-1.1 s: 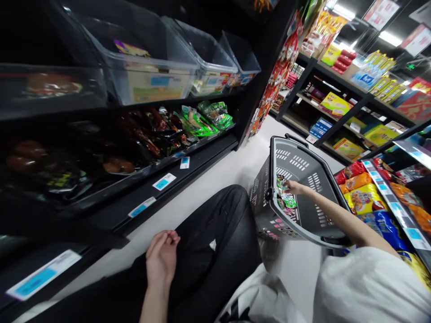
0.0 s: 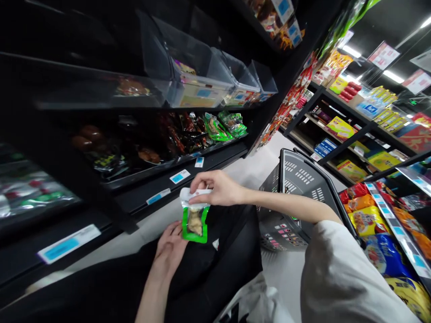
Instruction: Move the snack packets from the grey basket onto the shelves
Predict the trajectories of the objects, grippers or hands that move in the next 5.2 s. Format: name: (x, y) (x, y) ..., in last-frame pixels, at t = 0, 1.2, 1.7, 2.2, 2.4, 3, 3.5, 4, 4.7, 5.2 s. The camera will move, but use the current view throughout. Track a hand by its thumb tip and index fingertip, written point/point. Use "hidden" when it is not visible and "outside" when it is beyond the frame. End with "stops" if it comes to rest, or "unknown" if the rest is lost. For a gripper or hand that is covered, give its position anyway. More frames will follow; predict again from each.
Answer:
green and white snack packet: (195, 216) (189, 216) (189, 218) (193, 212) (193, 205) (192, 212) (180, 213) (188, 211) (191, 214) (187, 211)
left hand: (170, 239)/(180, 220) (187, 226)/(178, 222) (187, 225)/(179, 221) (188, 225)/(178, 217) (193, 230)/(179, 220) (193, 225)/(183, 223) (183, 225)/(184, 217) (186, 229)/(193, 226) stops
right hand: (186, 206)/(192, 194) (187, 200)/(181, 199) (187, 203)/(180, 202) (190, 196)/(183, 195) (193, 188)/(188, 185) (190, 187)/(192, 182) (182, 199)/(180, 196) (191, 186)/(199, 183) (183, 196)/(186, 199) (179, 193)/(185, 198)

